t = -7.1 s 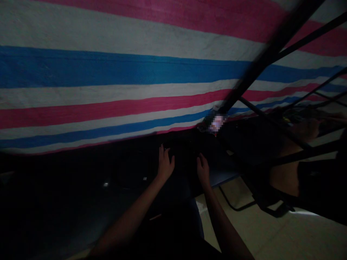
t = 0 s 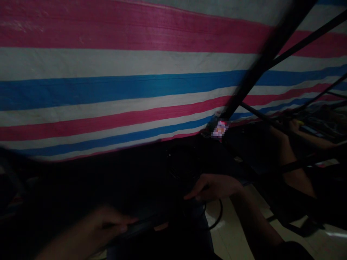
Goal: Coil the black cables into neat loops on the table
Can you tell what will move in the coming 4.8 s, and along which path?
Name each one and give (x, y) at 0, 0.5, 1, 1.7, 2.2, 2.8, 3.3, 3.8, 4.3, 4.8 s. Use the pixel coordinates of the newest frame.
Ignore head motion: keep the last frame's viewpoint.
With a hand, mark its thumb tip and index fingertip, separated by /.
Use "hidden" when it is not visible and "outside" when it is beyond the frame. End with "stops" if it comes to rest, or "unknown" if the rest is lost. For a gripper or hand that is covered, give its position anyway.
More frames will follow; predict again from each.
black cable: (165, 209) (170, 196) (163, 210) (165, 205) (162, 200) (165, 190) (160, 203) (168, 190) (167, 194) (162, 172)
left hand: (129, 228)/(135, 223) (157, 206)/(165, 200) unknown
right hand: (194, 205)/(182, 203) (182, 198)/(173, 196) (206, 201)/(194, 201) (190, 204)/(179, 199) (201, 191)/(190, 190) (181, 194)/(170, 188) (204, 184)/(196, 184) (186, 191)/(176, 189) (196, 186)/(190, 188) (218, 150)/(217, 153)

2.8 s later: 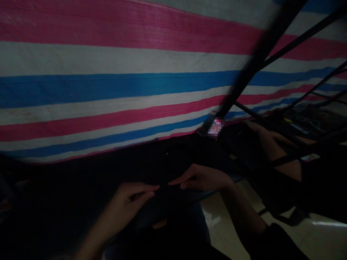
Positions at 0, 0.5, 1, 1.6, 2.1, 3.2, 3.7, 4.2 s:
black cable: (164, 186) (158, 200) (167, 187) (166, 191) (160, 169) (150, 180) (151, 181) (155, 182)
left hand: (154, 190)/(160, 188) (109, 221)/(111, 224) (152, 195)/(158, 193) (137, 202)/(139, 204) (103, 188)/(99, 188) (136, 166)/(138, 164) (149, 182)/(147, 186) (149, 183)/(151, 182)
right hand: (180, 189)/(169, 185) (202, 179)/(193, 180) (185, 187)/(174, 185) (193, 183)/(188, 185) (214, 147)/(214, 151) (160, 191)/(159, 191) (153, 197)/(149, 180) (164, 181)/(160, 183)

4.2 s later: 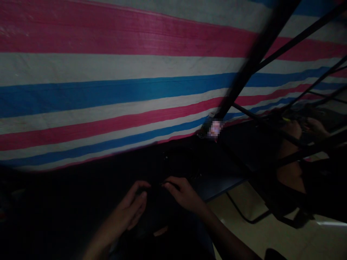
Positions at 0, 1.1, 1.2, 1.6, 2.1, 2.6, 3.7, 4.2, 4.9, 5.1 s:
black cable: (155, 188) (159, 191) (157, 190) (158, 198) (163, 182) (161, 172) (173, 161) (152, 169) (161, 167) (160, 167)
left hand: (147, 190)/(150, 188) (156, 187)/(157, 180) (152, 188)/(154, 190) (159, 195)/(160, 207) (144, 194)/(144, 193) (141, 170)/(144, 173) (146, 191)/(152, 195) (126, 166)/(141, 175) (151, 205)/(155, 200) (149, 202)/(159, 202)
right hand: (164, 187)/(159, 188) (158, 194)/(160, 195) (162, 186)/(165, 188) (158, 204)/(158, 202) (184, 163)/(181, 170) (181, 166)/(178, 170) (200, 153)/(196, 160) (171, 178)/(169, 181) (179, 170)/(176, 175) (173, 175)/(171, 179)

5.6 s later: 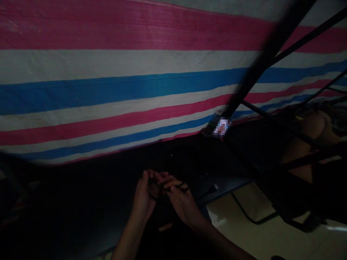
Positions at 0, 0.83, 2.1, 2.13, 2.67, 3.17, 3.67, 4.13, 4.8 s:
black cable: (165, 188) (155, 182) (186, 160) (187, 160) (184, 159) (187, 161) (182, 162) (179, 163) (149, 172)
coiled black cable bundle: hidden hidden hidden hidden hidden hidden (182, 166) (179, 167) (149, 176)
left hand: (147, 169)/(152, 177) (143, 166)/(137, 167) (173, 158)/(169, 153) (173, 159)/(169, 151) (175, 160)/(167, 149) (173, 156)/(169, 150) (166, 156)/(165, 152) (146, 156)/(147, 153) (127, 162)/(129, 158)
right hand: (173, 188)/(169, 189) (179, 177)/(174, 177) (199, 155)/(205, 148) (199, 155)/(205, 147) (196, 158)/(199, 150) (201, 153)/(200, 149) (198, 154)/(195, 150) (202, 150)/(195, 148) (172, 159)/(166, 156)

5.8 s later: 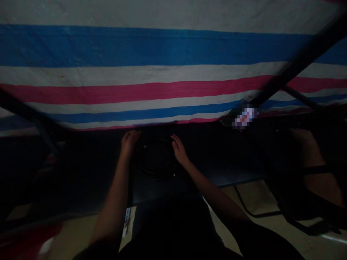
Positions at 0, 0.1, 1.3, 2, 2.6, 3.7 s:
black cable: (155, 155) (154, 154) (152, 163) stops
coiled black cable bundle: (155, 158) (154, 158) (152, 165) stops
left hand: (133, 131)/(135, 132) (136, 128)/(138, 130) (137, 127)/(140, 127) (140, 129)/(142, 130) stops
right hand: (172, 142)/(169, 137) (172, 139)/(169, 135) (162, 143)/(158, 139) stops

